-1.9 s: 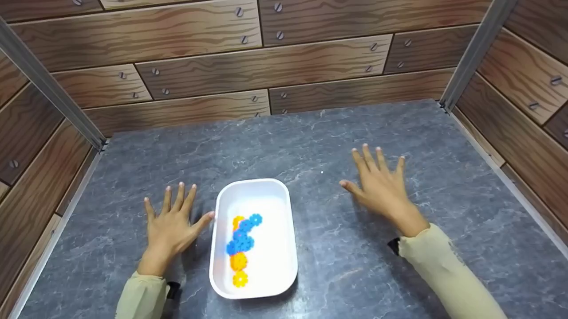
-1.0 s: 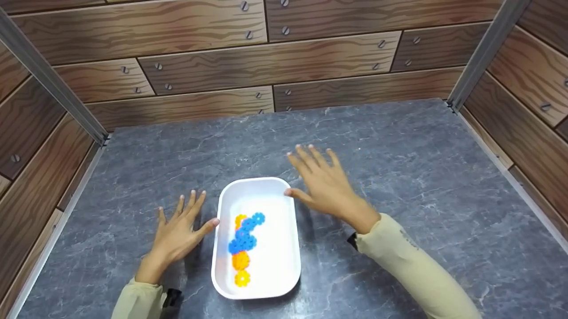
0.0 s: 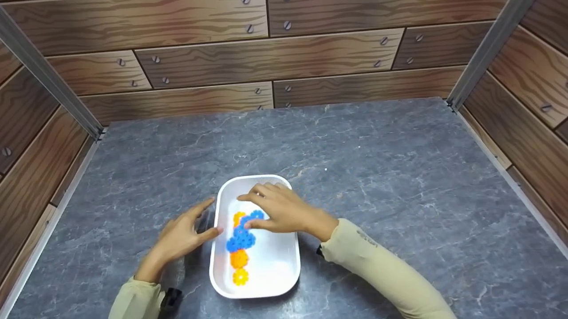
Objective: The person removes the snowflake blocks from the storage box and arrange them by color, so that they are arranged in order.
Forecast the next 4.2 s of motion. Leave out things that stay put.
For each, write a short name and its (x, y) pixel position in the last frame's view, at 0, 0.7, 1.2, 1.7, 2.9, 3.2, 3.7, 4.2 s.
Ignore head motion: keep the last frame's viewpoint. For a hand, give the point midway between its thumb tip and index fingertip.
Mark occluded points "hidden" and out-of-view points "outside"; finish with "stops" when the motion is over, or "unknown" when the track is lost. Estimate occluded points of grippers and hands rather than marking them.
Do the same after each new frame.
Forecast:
blue snowflake block: (233, 245) (233, 245) (233, 245) (233, 245) (234, 247) (233, 248) (238, 235) (251, 212)
right hand: (251, 216) (247, 238) (245, 244) (245, 248) (246, 248) (246, 248) (251, 237) (262, 215)

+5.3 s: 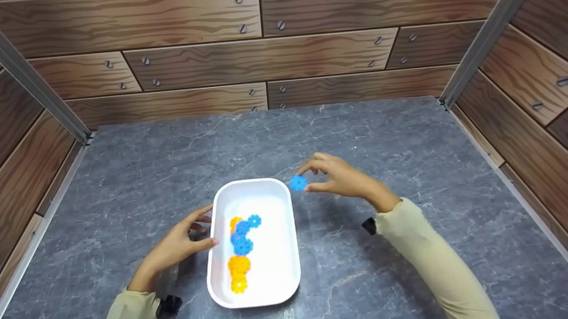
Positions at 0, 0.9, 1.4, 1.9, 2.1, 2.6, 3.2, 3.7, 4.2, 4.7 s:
blue snowflake block: (298, 183) (316, 199) (318, 207) (318, 210) stops
right hand: (308, 187) (325, 202) (327, 209) (326, 212) (326, 212) (328, 200) (318, 193) (293, 204) (264, 232) (254, 247)

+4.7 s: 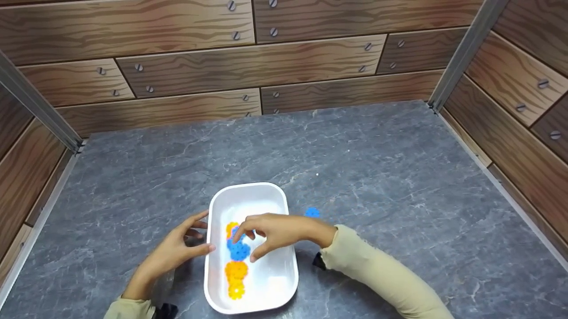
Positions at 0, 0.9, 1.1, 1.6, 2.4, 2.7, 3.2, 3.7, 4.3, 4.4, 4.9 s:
orange snowflake block: (240, 270) (240, 270) (240, 270) (240, 269) (239, 265) (243, 252) (262, 232) (287, 216) (309, 225) (311, 228) (320, 238)
right hand: (251, 252) (252, 269) (251, 270) (252, 271) (251, 267) (254, 254) (272, 235) (295, 221) (317, 228) (320, 231) (328, 241)

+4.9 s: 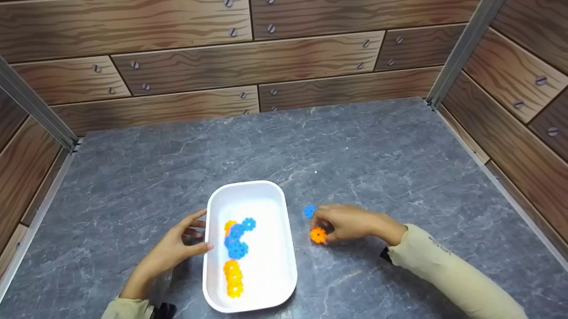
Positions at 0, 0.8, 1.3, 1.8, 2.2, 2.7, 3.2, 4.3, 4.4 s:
right hand: (327, 239) (329, 244) (327, 237) (321, 232) (307, 230) (280, 240) (261, 255) (247, 278) (247, 279)

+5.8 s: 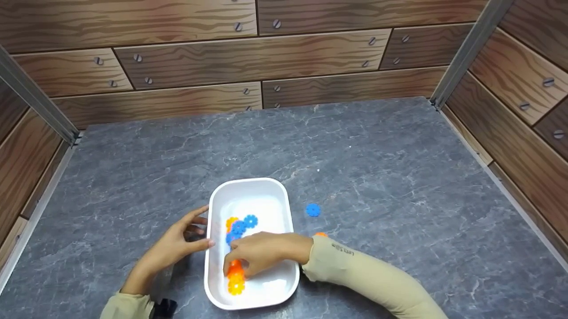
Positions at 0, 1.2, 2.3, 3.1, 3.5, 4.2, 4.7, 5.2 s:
orange snowflake block: (236, 275) (267, 232) (317, 222) (342, 232) (344, 235) stops
right hand: (248, 276) (274, 237) (323, 227) (348, 238) (350, 241) (348, 241) (346, 240) (345, 234)

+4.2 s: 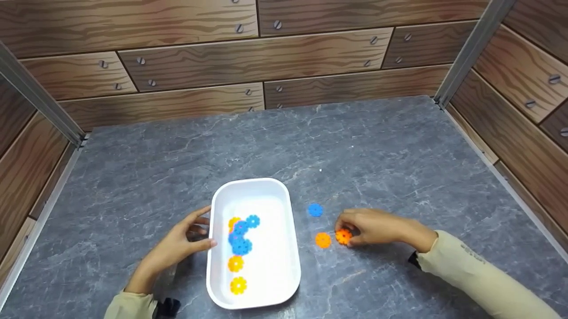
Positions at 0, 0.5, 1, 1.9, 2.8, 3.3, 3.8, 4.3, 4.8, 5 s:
right hand: (350, 241) (349, 240) (348, 234) (312, 229) (265, 247) (248, 264) (247, 278) (251, 286) stops

